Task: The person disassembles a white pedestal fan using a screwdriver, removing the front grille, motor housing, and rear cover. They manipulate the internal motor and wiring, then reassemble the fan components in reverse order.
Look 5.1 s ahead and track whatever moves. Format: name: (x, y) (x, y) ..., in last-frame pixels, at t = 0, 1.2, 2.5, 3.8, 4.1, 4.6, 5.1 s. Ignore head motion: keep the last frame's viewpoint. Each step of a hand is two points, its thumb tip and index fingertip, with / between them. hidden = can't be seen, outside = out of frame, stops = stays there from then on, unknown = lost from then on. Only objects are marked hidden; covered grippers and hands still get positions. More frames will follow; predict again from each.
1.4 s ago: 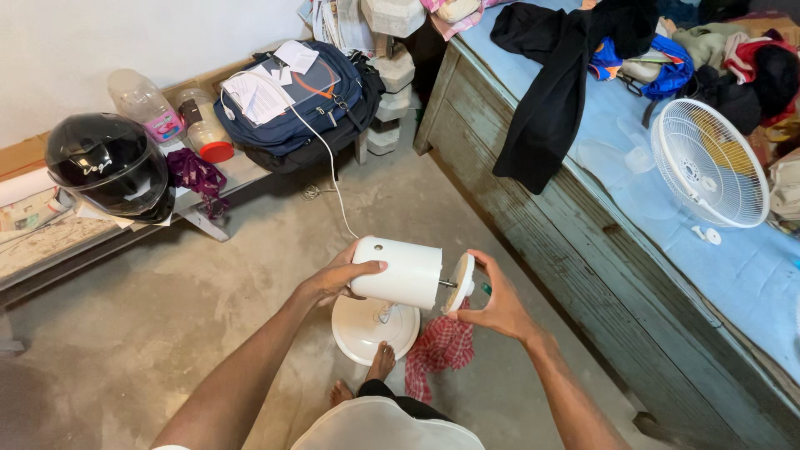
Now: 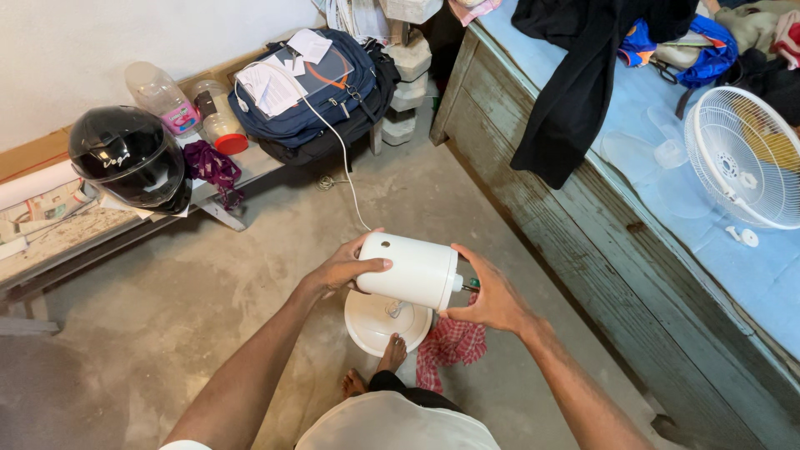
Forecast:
white pedestal fan with cylindrical motor housing: (405, 270) (404, 270) (405, 273) (407, 272) (411, 274) (422, 276) (414, 274)
round white motor front cover: (451, 280) (449, 282) (449, 282) (451, 281) (456, 284) (468, 285) (459, 282)
green-handled screwdriver: (475, 285) (474, 283) (473, 290) (510, 304) (461, 334) (457, 338) (435, 355)
left hand: (387, 264)/(379, 231) (387, 262)/(383, 233) (389, 262)/(386, 237) (392, 261)/(393, 245) (396, 262)/(398, 253) (409, 257)/(404, 247) (400, 255)/(400, 247)
right hand: (444, 317)/(455, 245) (440, 314)/(455, 246) (444, 328)/(461, 247) (473, 318)/(499, 269) (437, 333)/(452, 304) (426, 332)/(443, 299) (452, 319)/(452, 302)

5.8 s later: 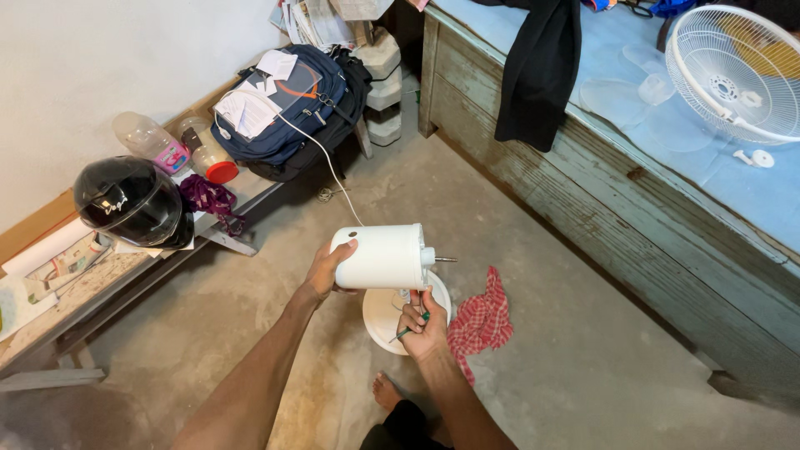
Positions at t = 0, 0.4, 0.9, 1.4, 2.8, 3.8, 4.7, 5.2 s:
green-handled screwdriver: (414, 325) (414, 320) (477, 273) hidden hidden (443, 252) (452, 290) (441, 313)
right hand: (428, 288)/(424, 289) (426, 286)/(420, 284) (441, 283)/(461, 238) (423, 306)/(425, 221) (422, 300)/(426, 220) (423, 287)/(425, 229) (469, 247)/(433, 250) (457, 273)/(434, 277)

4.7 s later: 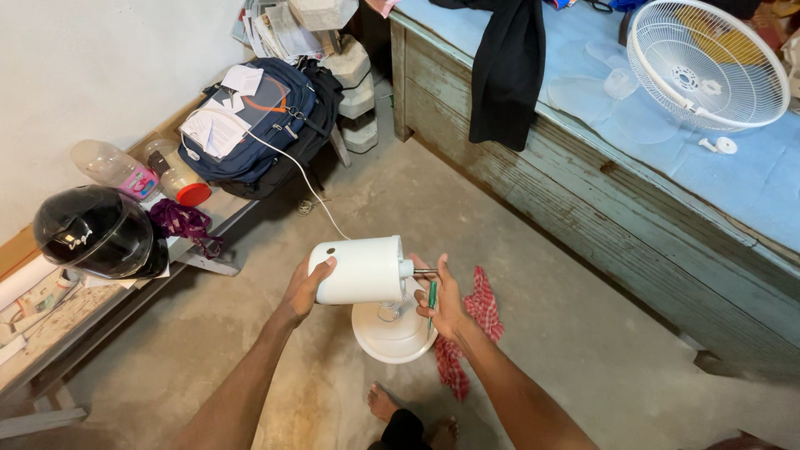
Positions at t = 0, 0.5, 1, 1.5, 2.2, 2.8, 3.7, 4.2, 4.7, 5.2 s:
white pedestal fan with cylindrical motor housing: (355, 271) (355, 267) (353, 270) (365, 272) (345, 277) (345, 277) (345, 277) (340, 276) (358, 291) (354, 293)
round white motor front cover: (401, 269) (400, 264) (399, 267) (412, 270) (444, 251) (482, 229) (408, 263) (377, 277) (391, 290) (390, 293)
green-handled screwdriver: (432, 300) (422, 325) (429, 330) (530, 335) (759, 190) (684, 199) (504, 221) (341, 208) (315, 218) (315, 249)
small white oscillation knob: (708, 144) (708, 144) (708, 144) (708, 144) (708, 144) (640, 166) (456, 227) (320, 230) (315, 251) (316, 269)
left hand: (332, 261)/(339, 251) (331, 256)/(338, 246) (329, 259)/(334, 248) (324, 258)/(328, 242) (623, 148)/(625, 133) (600, 180)/(602, 174) (467, 246)/(467, 223) (318, 271)/(267, 261) (335, 283)/(302, 261) (333, 284)/(302, 260)
right hand: (446, 255)/(411, 260) (435, 283)/(413, 287) (431, 287)/(410, 291) (545, 280)/(521, 279) (742, 187)/(738, 187) (667, 169)/(666, 156) (479, 232)/(468, 217) (322, 238)/(313, 218) (316, 246)/(303, 241) (322, 264)/(309, 262)

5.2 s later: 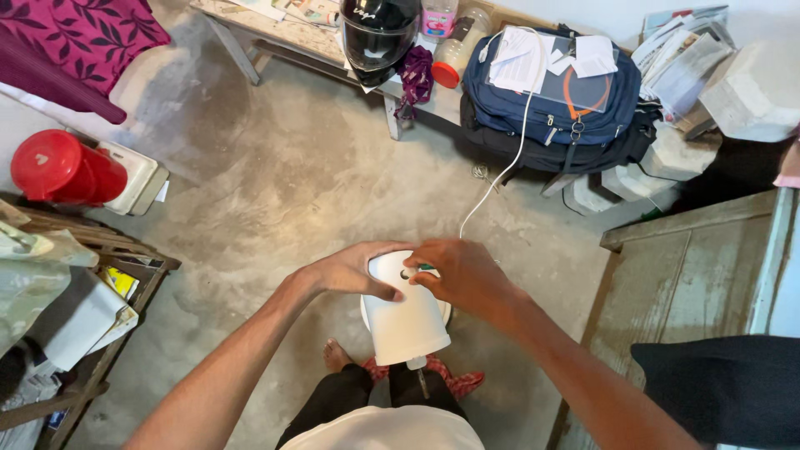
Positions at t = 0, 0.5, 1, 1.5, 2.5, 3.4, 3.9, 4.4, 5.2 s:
white pedestal fan with cylindrical motor housing: (405, 307) (404, 305) (406, 300) (408, 297) (409, 293) stops
round white motor front cover: (414, 354) (413, 348) (418, 346) (417, 344) (419, 341) (416, 337) stops
green-handled screwdriver: (426, 266) (412, 262) hidden hidden (413, 257) (413, 250) (407, 243) (408, 250) (414, 246)
left hand: (396, 301)/(415, 249) (393, 298)/(414, 251) (394, 296)/(412, 258) (396, 294)/(412, 261) (398, 291)/(413, 256) stops
right hand: (412, 281)/(411, 266) (402, 279)/(400, 261) (390, 274)/(402, 255) (408, 284)/(399, 264) (403, 284)/(393, 258) (395, 273)/(399, 254) (398, 266)/(408, 246) (395, 268)/(396, 252) (406, 267)/(413, 252)

